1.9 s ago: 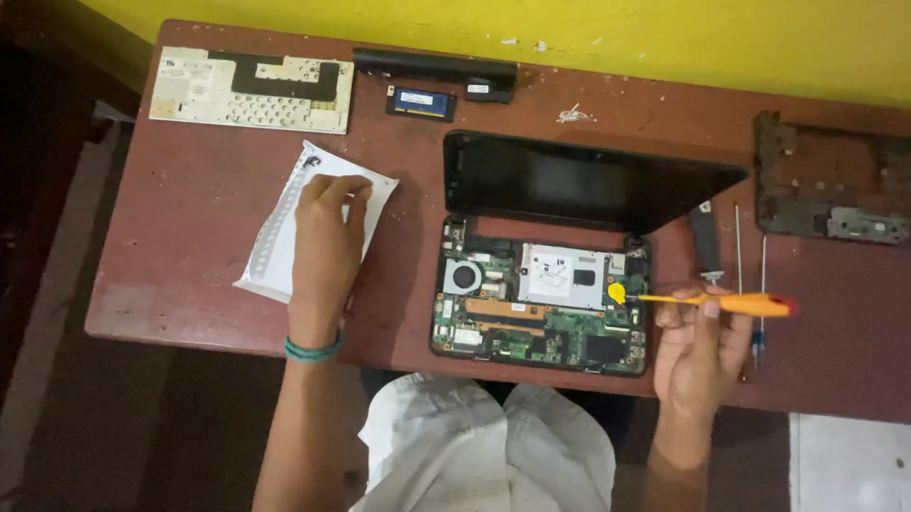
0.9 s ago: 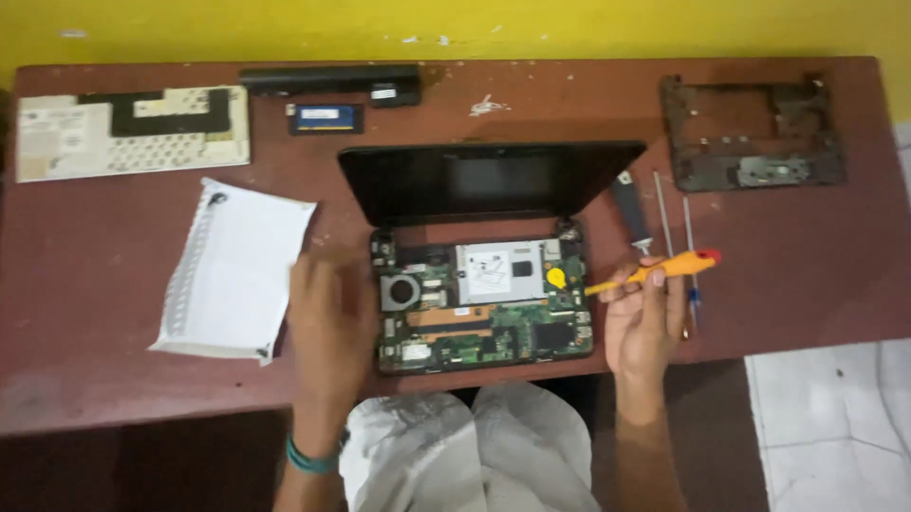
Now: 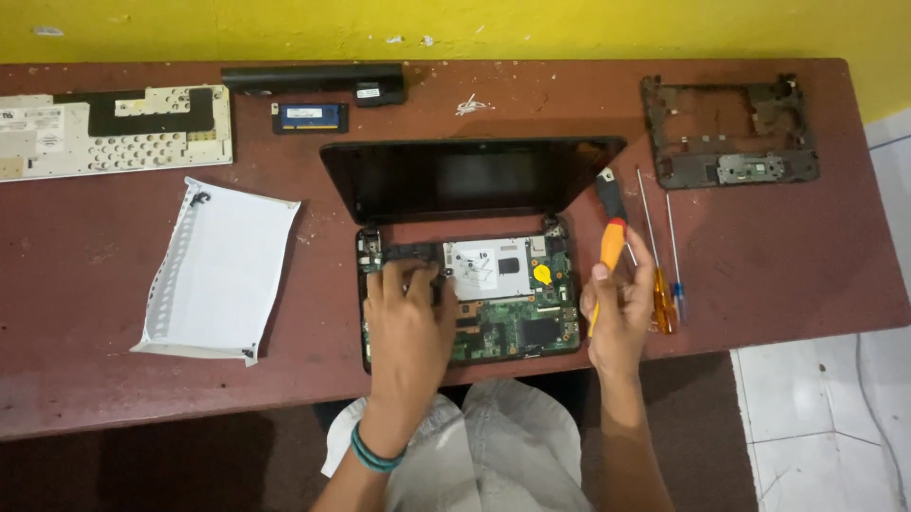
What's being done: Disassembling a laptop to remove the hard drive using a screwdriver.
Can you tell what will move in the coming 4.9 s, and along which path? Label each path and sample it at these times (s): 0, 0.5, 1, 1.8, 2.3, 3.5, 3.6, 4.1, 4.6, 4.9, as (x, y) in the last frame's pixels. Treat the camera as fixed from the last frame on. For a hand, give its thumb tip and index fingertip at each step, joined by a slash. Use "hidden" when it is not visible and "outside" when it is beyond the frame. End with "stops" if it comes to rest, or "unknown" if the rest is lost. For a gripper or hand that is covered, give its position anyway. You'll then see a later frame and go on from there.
orange screwdriver with red cap: (609, 253) (596, 262) (569, 269) (543, 280) (552, 276) (547, 271) (548, 271) (552, 272) (608, 258) (601, 260)
hard drive in silver caddy: (487, 269) (487, 269) (487, 269) (487, 269) (487, 269) (487, 266) (479, 265) (478, 266) (447, 278) (469, 308)
left hand: (448, 287)/(435, 276) (437, 286)/(431, 279) (440, 283)/(436, 279) (441, 279)/(435, 279) (441, 277)/(441, 275) (437, 275)/(441, 279) (430, 277)/(438, 276) (442, 272)/(437, 267) (412, 294)/(420, 256) (444, 311)/(471, 279)
right hand: (600, 267)/(630, 232) (567, 285)/(599, 244) (547, 290)/(563, 259) (527, 297)/(536, 286) (539, 288)/(537, 278) (533, 287)/(537, 279) (534, 288)/(536, 279) (536, 288)/(537, 277) (586, 281)/(604, 255) (592, 281)/(609, 254)

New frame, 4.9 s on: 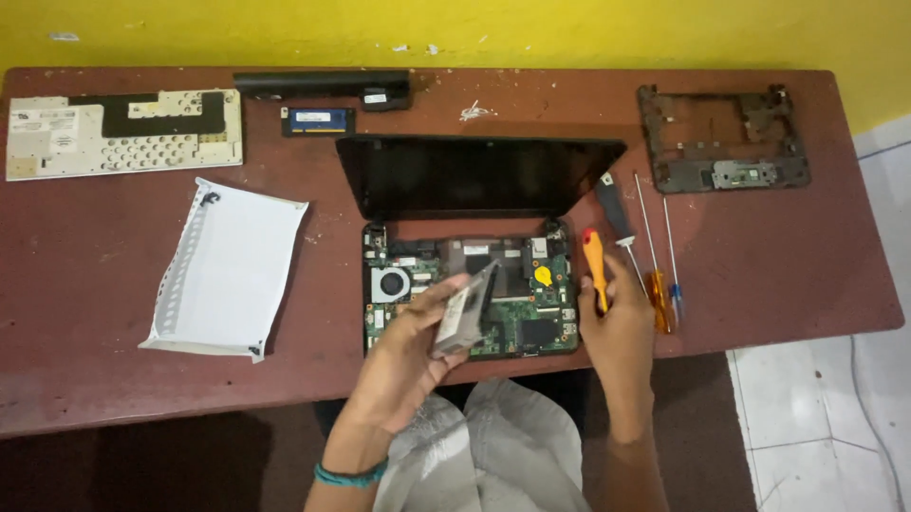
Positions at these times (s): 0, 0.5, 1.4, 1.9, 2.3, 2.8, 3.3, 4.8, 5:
orange screwdriver with red cap: (595, 263) (582, 339) (561, 356) (540, 365) (521, 351) (528, 335) (626, 345) (540, 340) (533, 336)
hard drive in silver caddy: (465, 309) (495, 337) (494, 361) (474, 392) (470, 380) (479, 351) (480, 351) (468, 346) (466, 343)
opened black laptop: (471, 246) (471, 246) (471, 246) (471, 246) (468, 226) (468, 213) (458, 205) stops
left hand: (441, 310)/(468, 281) (507, 365)/(488, 301) (508, 387)/(510, 345) (474, 407)/(485, 381) (473, 390)/(482, 372) (482, 362)/(490, 342) (504, 367)/(498, 344) (500, 356)/(505, 334) (499, 351)/(504, 331)
right hand: (586, 284)/(602, 258) (535, 358)/(543, 304) (510, 360)/(516, 337) (503, 371)/(518, 352) (517, 350)/(520, 353) (532, 339)/(541, 347) (647, 354)/(597, 327) (541, 355)/(550, 343) (524, 393)/(527, 351)

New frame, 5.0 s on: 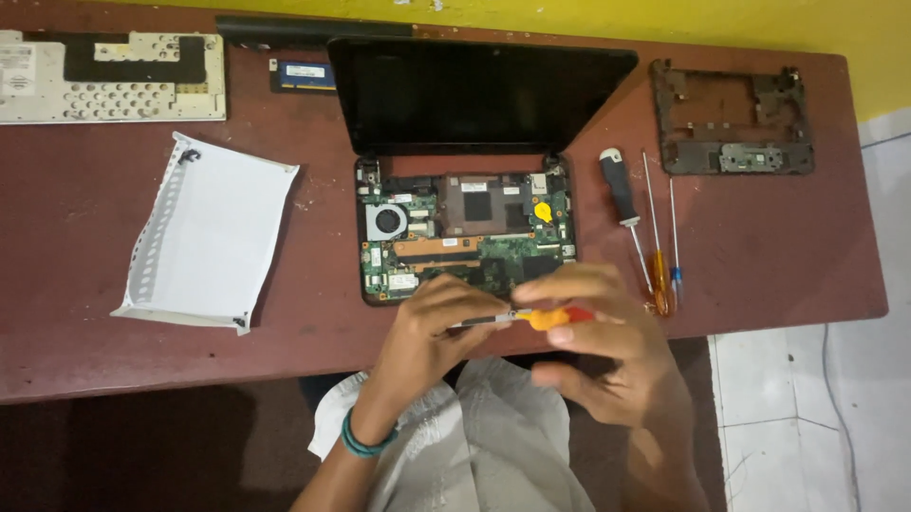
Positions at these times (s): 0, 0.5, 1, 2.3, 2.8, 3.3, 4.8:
orange screwdriver with red cap: (549, 317) (555, 312) (563, 311) (566, 303) (558, 321) stops
hard drive in silver caddy: (470, 321) (472, 318) (470, 315) (487, 320) stops
left hand: (504, 331)/(510, 310) (509, 333)/(511, 307) (507, 330)/(497, 288) (510, 324)/(513, 311) (512, 323)/(509, 312) (511, 325)/(512, 312) (520, 324)/(520, 315)
right hand: (536, 376)/(545, 333) (556, 358)/(587, 308) (553, 324)/(596, 309) (550, 326)/(597, 296) (549, 348)/(595, 311) (551, 327)/(594, 309) (545, 329)/(574, 295)

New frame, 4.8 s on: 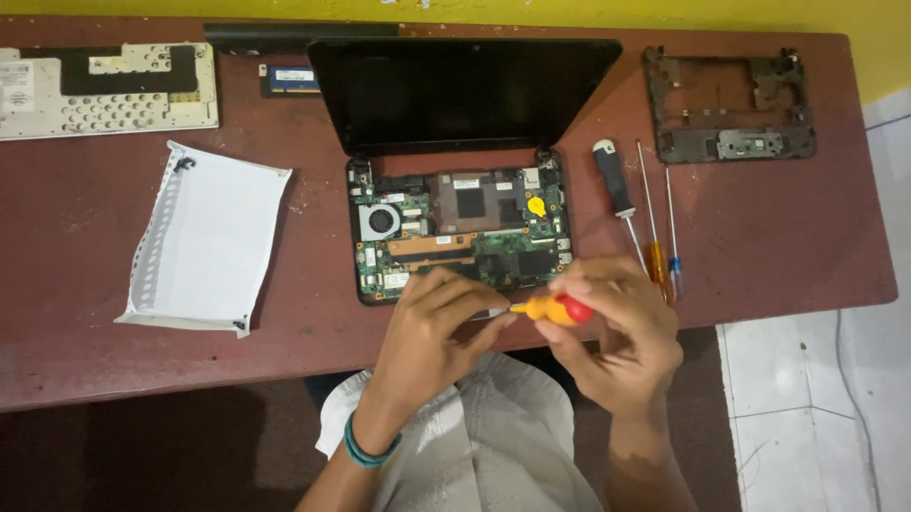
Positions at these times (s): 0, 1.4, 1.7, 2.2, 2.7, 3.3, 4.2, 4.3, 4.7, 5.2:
orange screwdriver with red cap: (552, 309) (555, 311) (558, 300) (566, 298) (578, 297) (548, 308) stops
left hand: (513, 316)/(512, 307) (507, 317)/(510, 304) (507, 315)/(512, 301) (509, 315)/(511, 301) (507, 309)/(514, 302) (499, 310)/(506, 303) (303, 300)/(321, 274) (301, 299)/(319, 275) (455, 337)/(414, 271) (453, 326)/(454, 304)
right hand: (536, 319)/(563, 285) (536, 320)/(568, 287) (567, 322)/(584, 277) (556, 306)/(566, 259) (573, 307)/(584, 252) (510, 316)/(511, 293) (512, 321)/(508, 303) (512, 321)/(509, 303) (509, 314)/(505, 302) (547, 324)/(523, 304)

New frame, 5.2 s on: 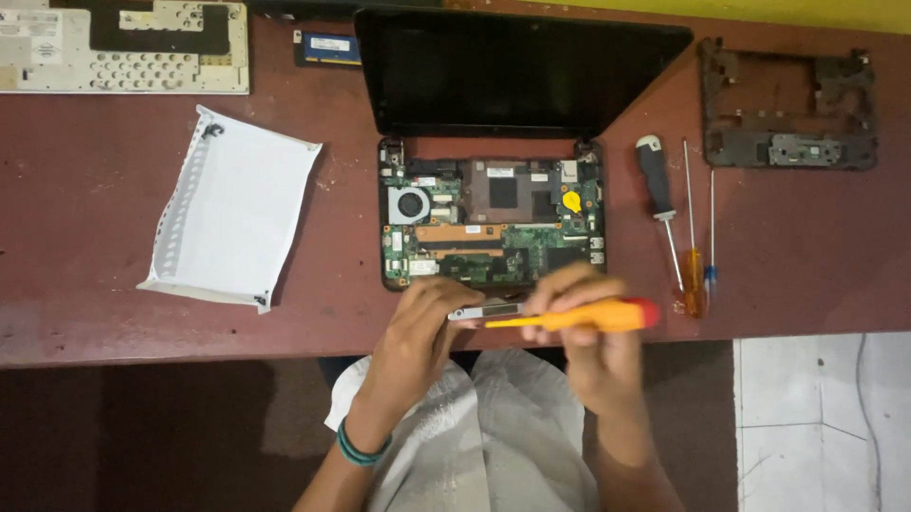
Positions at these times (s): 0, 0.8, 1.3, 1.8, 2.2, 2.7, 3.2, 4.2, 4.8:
orange screwdriver with red cap: (585, 317) (556, 302) (553, 306) (509, 339) (613, 377) (625, 339) (610, 303) (600, 299) (615, 312)
hard drive in silver caddy: (498, 309) (485, 308) (486, 308) (470, 321) (520, 305) (540, 323) (543, 311) stops
left hand: (481, 322)/(484, 300) (475, 317)/(479, 301) (477, 317)/(479, 303) (472, 339)/(483, 306) (487, 318)/(500, 294) (523, 335)/(536, 313) (513, 319)/(525, 308) stops
right hand: (586, 332)/(558, 307) (554, 314)/(538, 292) (550, 318)/(536, 296) (454, 357)/(477, 312) (543, 384)/(709, 350) (573, 339)/(693, 301) (625, 325)/(642, 274) (628, 321)/(673, 294) (612, 314)/(711, 313)

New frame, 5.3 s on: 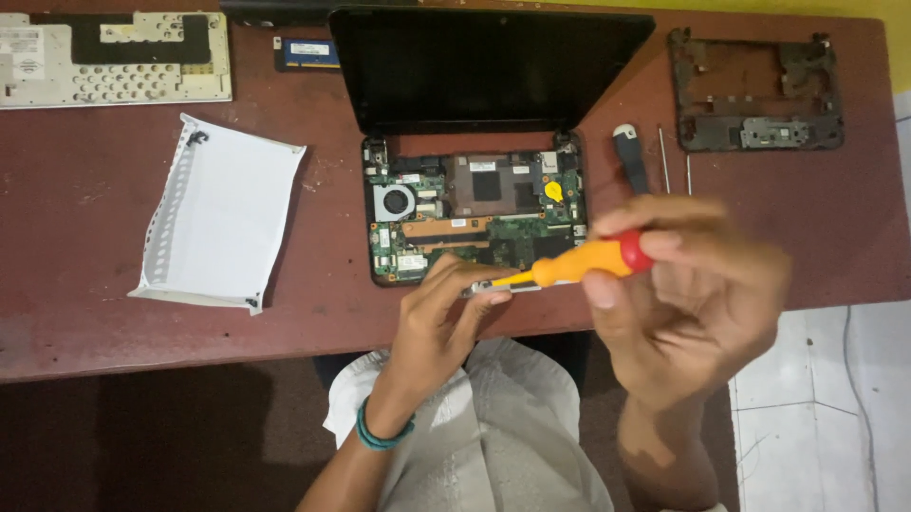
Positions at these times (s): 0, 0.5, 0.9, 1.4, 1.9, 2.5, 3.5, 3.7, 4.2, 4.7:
orange screwdriver with red cap: (581, 263) (583, 244) (582, 266) (571, 265) (581, 269) (582, 235) (581, 240) (586, 237) (619, 225) (603, 227)
hard drive in silver caddy: (521, 286) (523, 283) (519, 286) (513, 287) (514, 288) (517, 285) (516, 284) (515, 284) (500, 325) (492, 346)
left hand: (503, 296)/(511, 278) (503, 296)/(510, 284) (504, 297)/(510, 277) (498, 298)/(505, 280) (500, 298)/(506, 276) (502, 299)/(504, 282) (503, 298)/(503, 280) (503, 300)/(503, 283) (475, 293)/(477, 264) (475, 292)/(481, 284)
right hand: (599, 271)/(659, 244) (598, 257)/(657, 223) (554, 267)/(650, 241) (548, 285)/(594, 197) (538, 283)/(546, 241) (574, 258)/(585, 185) (577, 260)/(588, 208) (585, 256)/(596, 202) (622, 243)/(636, 184) (608, 242)/(617, 190)

